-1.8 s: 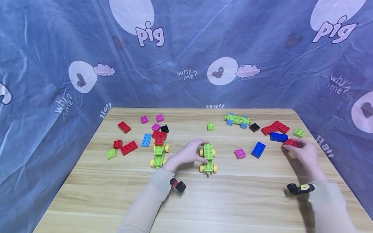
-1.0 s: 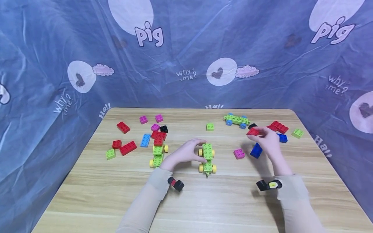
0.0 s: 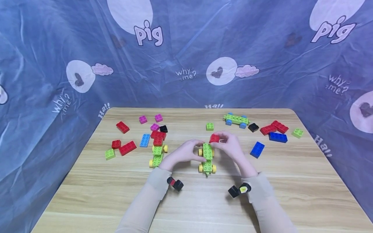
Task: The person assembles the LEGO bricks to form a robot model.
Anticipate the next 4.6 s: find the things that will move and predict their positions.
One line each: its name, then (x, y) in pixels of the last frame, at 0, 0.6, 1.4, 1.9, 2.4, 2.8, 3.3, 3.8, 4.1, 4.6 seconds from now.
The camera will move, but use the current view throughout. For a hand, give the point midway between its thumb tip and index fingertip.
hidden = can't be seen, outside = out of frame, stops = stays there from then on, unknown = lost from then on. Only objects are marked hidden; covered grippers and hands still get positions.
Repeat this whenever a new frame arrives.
small red square brick: (214, 138) (209, 144) stops
right hand: (216, 140) (210, 145) stops

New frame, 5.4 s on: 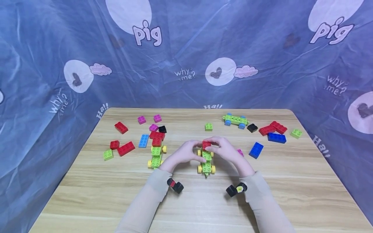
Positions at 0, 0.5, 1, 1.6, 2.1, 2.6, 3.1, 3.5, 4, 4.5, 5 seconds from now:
small red square brick: (206, 145) (207, 144) (206, 145) (207, 145) (207, 144) (207, 145) (206, 144) (206, 145) (207, 144) (211, 142) (217, 139)
green car base with yellow wheels: (206, 161) (206, 161) (206, 161) (206, 161) (206, 161) (206, 161) (206, 161) (206, 161) (207, 160) (210, 158) (216, 155)
left hand: (210, 153) (210, 153) (210, 153) (210, 154) (210, 154) (210, 154) (209, 153) (208, 153) (208, 153) (212, 150) (219, 146)
right hand: (208, 145) (208, 146) (209, 145) (209, 146) (209, 146) (208, 146) (208, 146) (209, 145) (211, 146) (215, 144) (222, 140)

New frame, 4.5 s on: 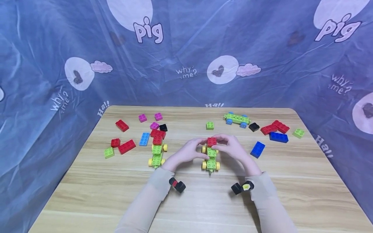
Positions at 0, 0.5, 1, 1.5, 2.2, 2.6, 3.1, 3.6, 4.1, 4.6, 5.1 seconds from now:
small red square brick: (212, 141) (218, 138) (223, 135) (225, 132) stops
green car base with yellow wheels: (211, 157) (217, 154) (222, 150) stops
left hand: (213, 149) (220, 145) (225, 142) (227, 139) (226, 138) (222, 137) (192, 128) (149, 125) (146, 134) (147, 138) (148, 139)
right hand: (216, 143) (223, 139) (228, 136) (230, 133) stops

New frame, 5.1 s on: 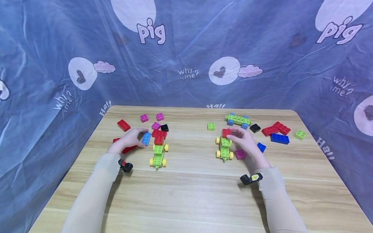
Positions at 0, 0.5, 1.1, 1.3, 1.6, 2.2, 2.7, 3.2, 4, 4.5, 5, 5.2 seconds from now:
light blue 2x4 plate: (146, 138) (146, 137) (145, 131) (146, 128) (150, 125) (168, 127) (186, 139) (194, 151) (195, 165) (198, 173) (198, 176) (198, 176)
left hand: (149, 139) (149, 137) (148, 131) (150, 129) (154, 126) (173, 127) (191, 139) (200, 151) (200, 166) (200, 174) (201, 178) (201, 177)
right hand: (232, 132) (232, 132) (233, 131) (235, 130) (235, 129) (221, 135) (212, 143) (212, 151) (208, 162) (209, 171) (209, 175) (208, 176)

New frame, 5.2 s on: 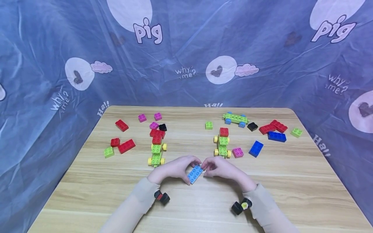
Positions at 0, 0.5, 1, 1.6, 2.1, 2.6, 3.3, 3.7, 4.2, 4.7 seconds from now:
left hand: (199, 176) (198, 174) (195, 178) (196, 177) (196, 178) (196, 177) (197, 177) (197, 176) (195, 174) (185, 155)

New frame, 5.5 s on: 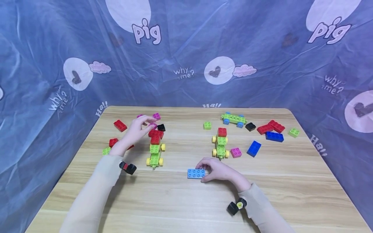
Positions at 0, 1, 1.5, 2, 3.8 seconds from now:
left hand: (158, 123) (159, 131) (159, 133) (157, 133) unknown

